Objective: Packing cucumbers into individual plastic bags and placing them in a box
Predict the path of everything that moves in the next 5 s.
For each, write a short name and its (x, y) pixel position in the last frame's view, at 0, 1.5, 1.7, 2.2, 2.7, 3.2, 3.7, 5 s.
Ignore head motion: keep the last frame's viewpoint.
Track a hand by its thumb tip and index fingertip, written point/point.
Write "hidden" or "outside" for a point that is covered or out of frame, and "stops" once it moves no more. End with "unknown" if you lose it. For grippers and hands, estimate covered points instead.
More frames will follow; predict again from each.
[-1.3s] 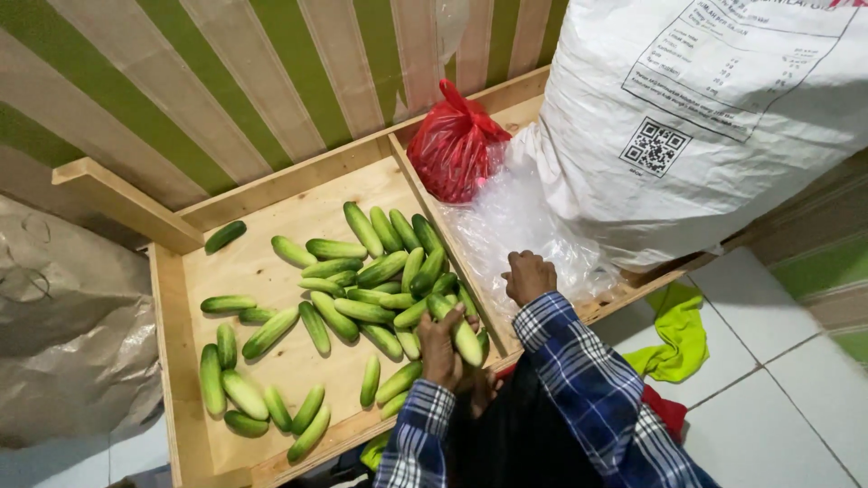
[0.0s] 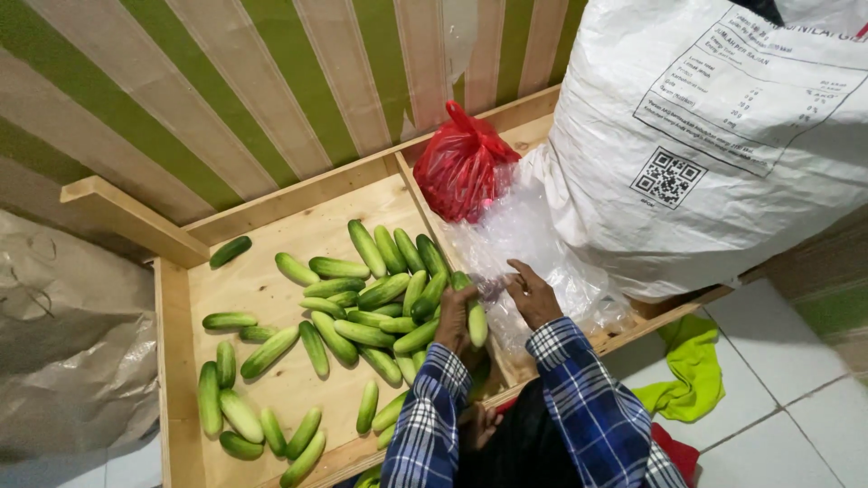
green cucumber: (471, 309) (302, 449) (306, 449) (308, 458) (323, 444) (366, 430) (358, 415) (357, 418)
small clear plastic bag: (499, 287) (351, 414) (345, 419) (338, 412) (308, 424) (335, 394) (313, 421) (318, 416)
left hand: (487, 288)/(478, 276) (320, 410)/(313, 403) (331, 413)/(319, 416) (332, 419)/(320, 422) (312, 448)/(335, 408) (360, 448)/(325, 406) (320, 428)/(313, 434) (329, 417)/(315, 412)
right hand: (506, 280)/(508, 260) (365, 387)/(350, 383) (348, 397)/(345, 368) (354, 389)/(345, 362) (316, 462)/(315, 425) (383, 397)/(368, 386) (328, 440)/(317, 402) (330, 432)/(319, 421)

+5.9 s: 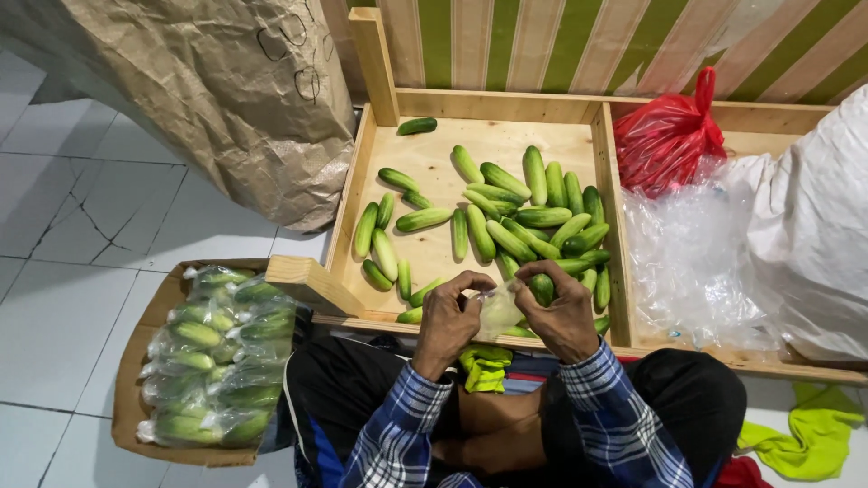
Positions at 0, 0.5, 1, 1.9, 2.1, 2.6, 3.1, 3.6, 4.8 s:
green cucumber: (541, 289) (566, 276) (520, 290) (506, 326) (508, 328) (505, 326) (508, 328) (506, 332) (499, 332)
small clear plastic bag: (498, 310) (502, 326) (510, 330) (506, 322) stops
left hand: (478, 300)/(495, 287) (492, 280)/(501, 274) (498, 266)/(507, 264) (494, 284)/(501, 279) (496, 280)/(505, 280) (500, 291)/(504, 291) (497, 298)/(499, 293) (494, 300)/(501, 299) (497, 312)/(493, 303)
right hand: (518, 283)/(517, 273) (603, 279)/(606, 237) (517, 292)/(514, 269) (516, 306)/(503, 306) (516, 310)/(516, 316) (519, 313)/(516, 316) (534, 319)/(518, 316) (540, 324)/(527, 325) (543, 303)/(534, 302)

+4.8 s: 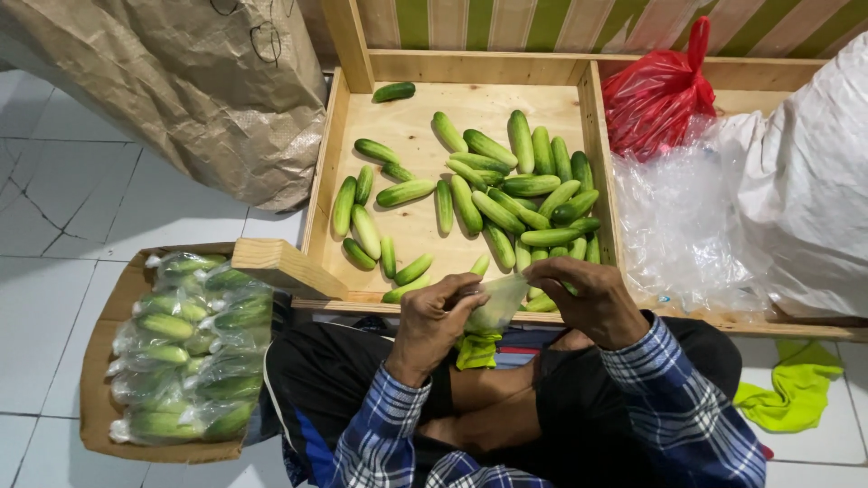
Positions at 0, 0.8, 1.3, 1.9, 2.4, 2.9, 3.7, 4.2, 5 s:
green cucumber: (491, 310) (494, 292) (493, 291) (489, 292) (489, 303) (484, 309) hidden hidden hidden
left hand: (488, 290)/(483, 281) (481, 282)/(471, 272) (486, 275)/(485, 276) (485, 274)/(486, 271) (491, 268)/(495, 264) (492, 280)/(499, 274) (506, 286)/(498, 288) (515, 294)/(516, 286) (500, 294)/(500, 282)
right hand: (535, 278)/(526, 278) (522, 275)/(526, 261) (519, 269)/(520, 259) (513, 268)/(517, 259) (503, 275)/(502, 263) (495, 287)/(503, 268) (510, 293)/(508, 276) (521, 300)/(526, 284) (514, 295)/(516, 282)

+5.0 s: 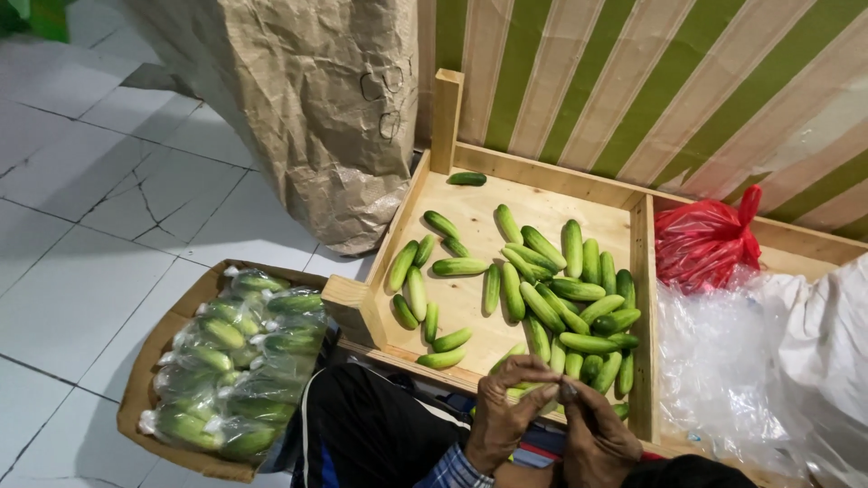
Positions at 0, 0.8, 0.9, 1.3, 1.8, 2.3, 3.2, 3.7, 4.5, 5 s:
green cucumber: hidden hidden hidden hidden (549, 450) (536, 433) (514, 377) (513, 381) (530, 360) (499, 393)
small clear plastic bag: (559, 393) (552, 422) (561, 428) (555, 422) (552, 437) (541, 426) (513, 389) (509, 390) (527, 364) (496, 386)
left hand: (557, 387)/(560, 375) (568, 428)/(570, 419) (570, 423)/(576, 420) (563, 417)/(564, 418) (548, 399)/(549, 412) (558, 402)/(564, 415) (495, 406)/(523, 427) (499, 411)/(519, 405) (506, 405)/(514, 383) (486, 376)/(483, 366)
right hand: (565, 392)/(569, 379) (582, 437)/(580, 412) (583, 423)/(578, 410) (594, 437)/(582, 411) (571, 426)/(569, 378) (569, 403)/(570, 400) (532, 454)/(526, 436) (510, 458)/(507, 451) (519, 409)/(514, 402) (501, 379)/(496, 369)

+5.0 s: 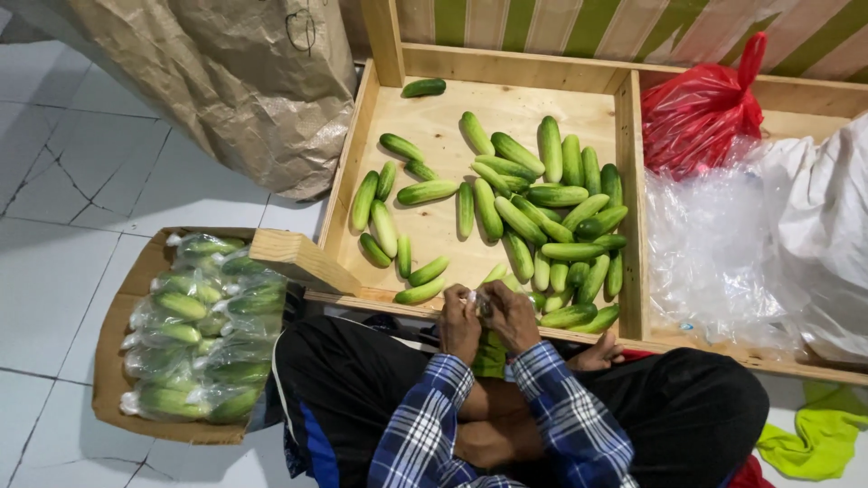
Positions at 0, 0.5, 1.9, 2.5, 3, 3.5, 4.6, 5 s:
green cucumber: (486, 316) (468, 305) hidden (466, 303) (468, 300) (463, 301) (460, 306) (456, 305)
small clear plastic bag: (481, 309) (465, 299) (458, 302) (462, 300) (466, 298) (462, 299) (457, 301) (453, 300)
left hand: (470, 301)/(466, 292) (456, 295)/(447, 288) (453, 299)/(438, 295) (453, 298)/(452, 293) (455, 295)/(450, 294) (449, 294)/(445, 293) (440, 294)/(442, 290) (436, 293)/(440, 295)
right hand: (486, 302)/(480, 292) (464, 282)/(462, 277) (457, 304)/(457, 297) (458, 296)/(456, 295) (461, 292)/(454, 288) (457, 301)/(451, 293) (446, 298)/(446, 290) (448, 297)/(444, 278)

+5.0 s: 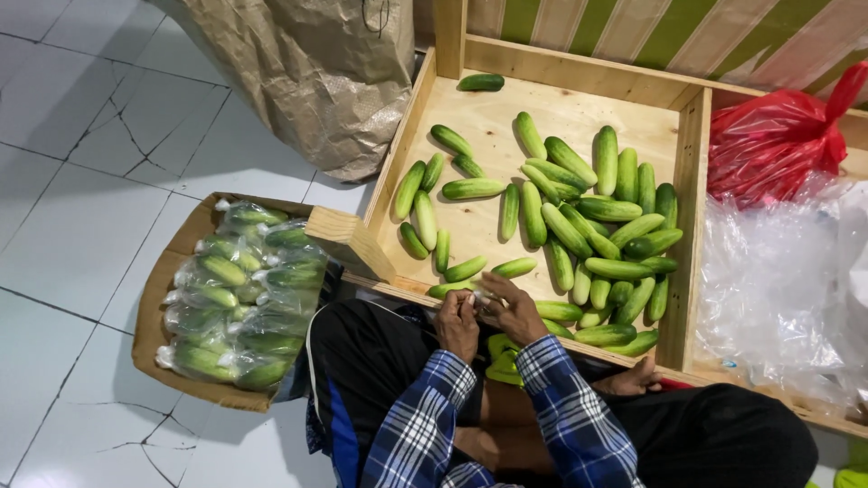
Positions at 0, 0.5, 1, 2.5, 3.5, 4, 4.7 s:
green cucumber: (487, 310) (485, 309) (485, 306) (279, 304) stops
small clear plastic bag: (484, 305) (482, 305) (484, 305) (273, 305) (267, 311) (273, 310) (273, 310)
left hand: (467, 296)/(471, 297) (469, 297)/(472, 297) (474, 293)/(475, 299) (257, 319)/(256, 319) (240, 327)/(233, 324) (415, 310)/(416, 298) (438, 233)/(428, 218)
right hand: (480, 301)/(479, 282) (480, 298)/(482, 290) (490, 321)/(480, 281) (291, 312)/(312, 300) (293, 337)/(298, 320) (413, 339)/(413, 311) (431, 249)/(433, 220)

